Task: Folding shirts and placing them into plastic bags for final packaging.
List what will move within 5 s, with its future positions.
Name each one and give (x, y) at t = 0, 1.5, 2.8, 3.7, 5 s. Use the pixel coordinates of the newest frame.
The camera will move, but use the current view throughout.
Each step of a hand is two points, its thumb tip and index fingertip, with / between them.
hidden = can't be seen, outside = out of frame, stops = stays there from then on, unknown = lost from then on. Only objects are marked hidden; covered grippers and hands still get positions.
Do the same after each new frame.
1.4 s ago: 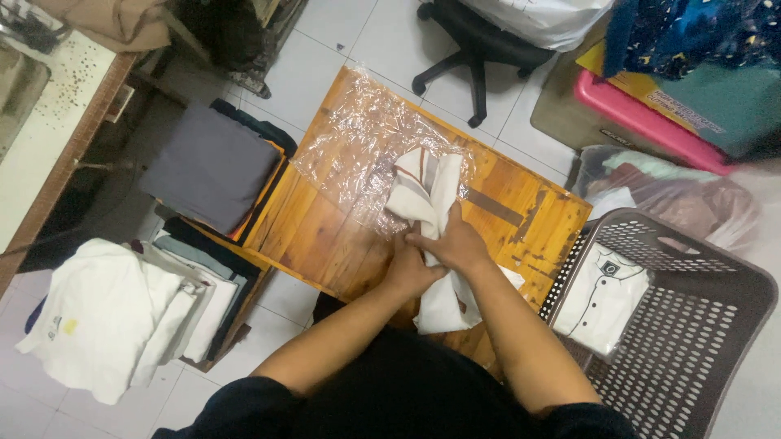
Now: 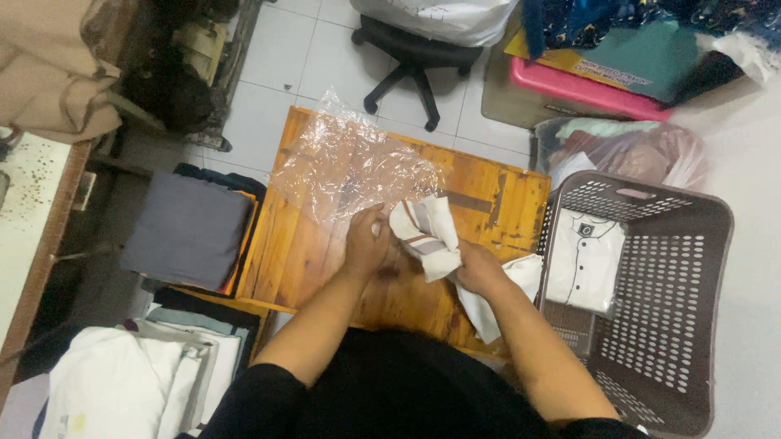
white polo shirt with brown and gray trim: (454, 259) (415, 204) (399, 226) (393, 199) (400, 191)
clear plastic bag: (351, 165) (427, 168) (409, 181) (395, 170) (400, 163)
left hand: (384, 224)/(384, 224) (369, 220)/(390, 198) (360, 244)/(359, 243) (353, 241)/(347, 238) (339, 240)/(348, 250)
right hand: (457, 266)/(446, 240) (422, 183)/(457, 167) (390, 213)/(412, 199) (408, 194)/(420, 173) (402, 170)/(389, 155)

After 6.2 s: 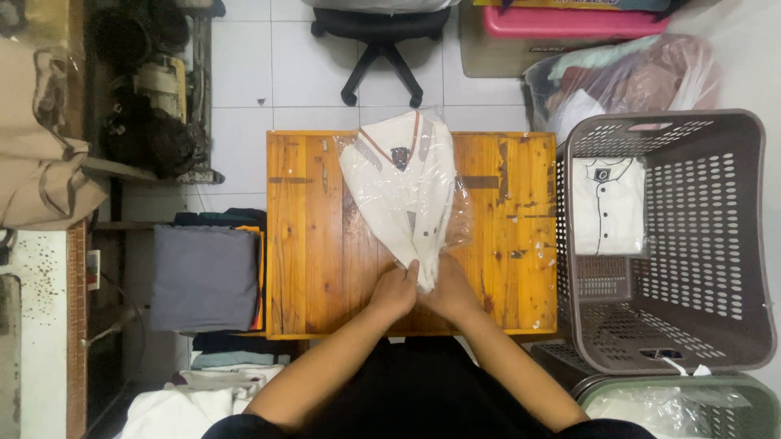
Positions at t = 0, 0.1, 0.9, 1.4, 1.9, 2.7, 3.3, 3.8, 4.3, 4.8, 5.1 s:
white polo shirt with brown and gray trim: (404, 195) (406, 195) (440, 234) (469, 258) (553, 250) (396, 233) (409, 237) (404, 237) (412, 234) (415, 238) (442, 236)
clear plastic bag: (406, 189) (406, 189) (395, 211) (366, 222) (374, 232) (403, 293) stops
left hand: (423, 262)/(417, 278) (430, 263)/(418, 277) (328, 203)/(318, 199) (398, 234)/(371, 203) (413, 249)/(368, 208) (342, 283)/(333, 252) (342, 248)/(330, 244) (381, 277)/(370, 246) (354, 260)/(348, 254) (356, 242)/(346, 228) (349, 229)/(336, 224)
right hand: (401, 297)/(422, 257) (418, 284)/(434, 251) (534, 289)/(510, 263) (570, 298)/(541, 281) (724, 287)/(681, 251) (480, 249)/(470, 208) (426, 283)/(439, 251) (360, 234)/(390, 219) (379, 230)/(398, 219) (418, 230)/(430, 218) (506, 232)/(511, 216)

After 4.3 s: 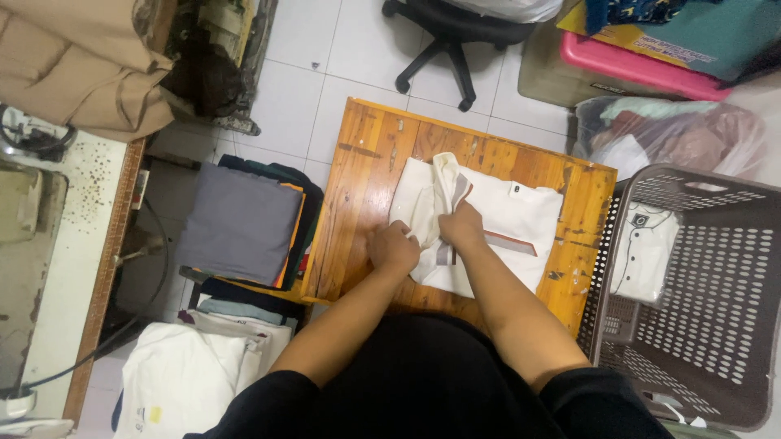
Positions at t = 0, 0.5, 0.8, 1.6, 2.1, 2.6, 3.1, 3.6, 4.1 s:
white polo shirt with brown and gray trim: (476, 227) (481, 232) (504, 236) (560, 257) (531, 246) (492, 239) (467, 234) (514, 239) (551, 249)
left hand: (418, 239)/(410, 232) (420, 221)/(411, 206) (410, 207)/(396, 200) (403, 215)/(386, 205) (475, 245)/(451, 213) (352, 199)/(342, 185) (316, 198)/(306, 182) (411, 217)/(423, 199) (548, 257)/(546, 235)
right hand: (442, 216)/(459, 210) (491, 225)/(499, 216) (576, 247)/(578, 233) (673, 283)/(682, 280) (620, 262)/(637, 248) (468, 246)/(463, 229) (424, 218)/(418, 204) (465, 186)/(427, 196) (551, 228)/(517, 230)

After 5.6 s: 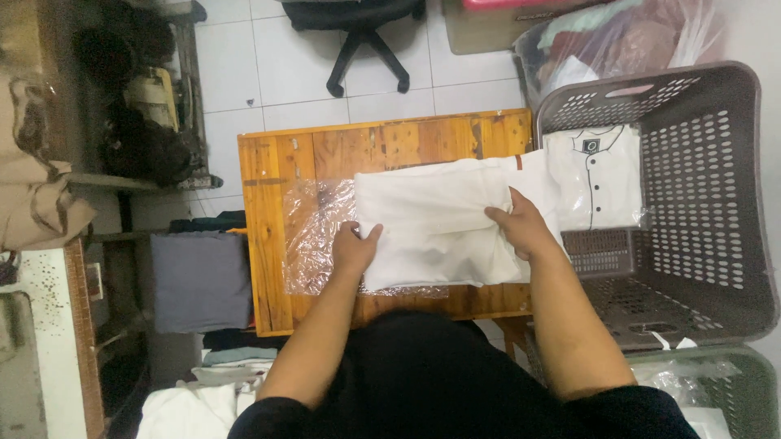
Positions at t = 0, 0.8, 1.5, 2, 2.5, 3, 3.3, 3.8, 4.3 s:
white polo shirt with brown and gray trim: (454, 222) (474, 220) (433, 219) (403, 221) (394, 230) (432, 224) (438, 221) (420, 229) (373, 234)
left hand: (381, 227)/(359, 228) (423, 222)/(408, 211) (331, 230)/(313, 217) (297, 231)/(272, 215) (307, 235)/(282, 216) (393, 232)/(377, 213) (433, 241)/(423, 218) (312, 234)/(319, 226) (271, 254)/(274, 226)
right hand: (481, 209)/(492, 191) (544, 229)/(549, 220) (558, 213)/(566, 221) (526, 207)/(538, 207) (397, 236)/(396, 220) (419, 191)/(388, 202) (420, 203)/(426, 206) (351, 227)/(361, 216) (275, 241)/(294, 232)

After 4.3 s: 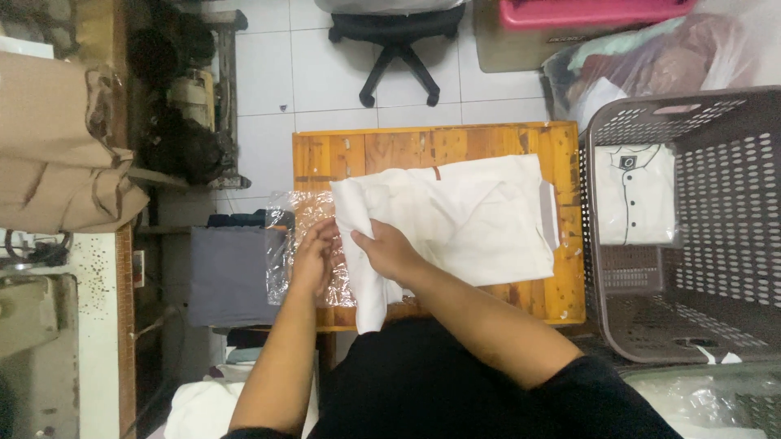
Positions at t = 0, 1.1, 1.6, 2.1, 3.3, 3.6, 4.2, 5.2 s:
white polo shirt with brown and gray trim: (442, 227) (450, 225) (450, 224) (460, 223) (529, 211) (528, 211) (528, 214) (491, 227)
clear plastic bag: (315, 248) (315, 248) (315, 248) (315, 248) (315, 248) (315, 248) (327, 256) (341, 249)
left hand: (332, 244)/(334, 218) (388, 233)/(372, 233) (374, 226)/(365, 232) (408, 225)/(401, 225) (521, 228)/(515, 190) (531, 238)/(512, 180) (439, 246)/(411, 229) (392, 208)/(444, 207)
right hand: (351, 228)/(361, 223) (433, 213)/(444, 205) (430, 214)/(444, 201) (397, 218)/(424, 205) (531, 206)/(542, 178) (513, 213)/(524, 188) (472, 221)/(509, 181) (529, 240)/(530, 189)

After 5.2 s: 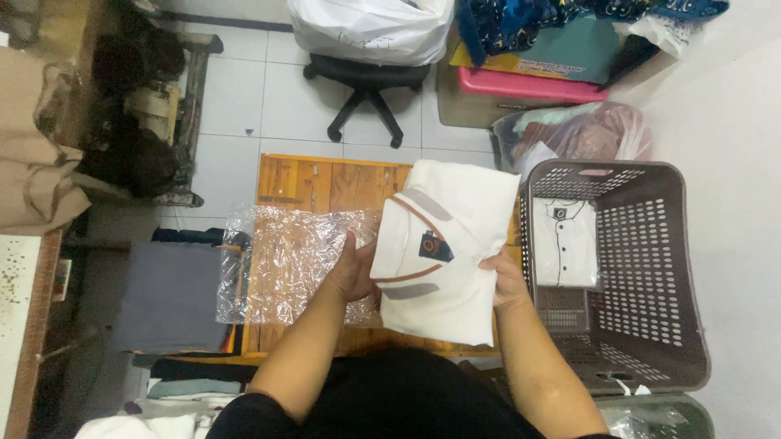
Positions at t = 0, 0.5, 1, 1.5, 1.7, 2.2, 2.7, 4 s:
white polo shirt with brown and gray trim: (444, 251) (419, 266) (445, 280) (438, 231) (410, 228) (394, 238) (394, 247) (407, 283)
clear plastic bag: (301, 266) (301, 266) (311, 259) (329, 203) (329, 203) (329, 203) (329, 203) (344, 208)
left hand: (357, 224)/(403, 229) (398, 272)/(391, 244) (374, 262)/(358, 246) (395, 255)/(399, 251) (344, 244)/(367, 246) (383, 252)/(351, 245) (381, 258)/(355, 246) (366, 250)/(369, 249)
right hand: (476, 267)/(479, 222) (448, 264)/(448, 250) (464, 283)/(471, 264) (453, 237)/(454, 220) (428, 238)/(436, 226) (435, 214)/(451, 223) (412, 241)/(430, 223) (408, 301)/(413, 271)

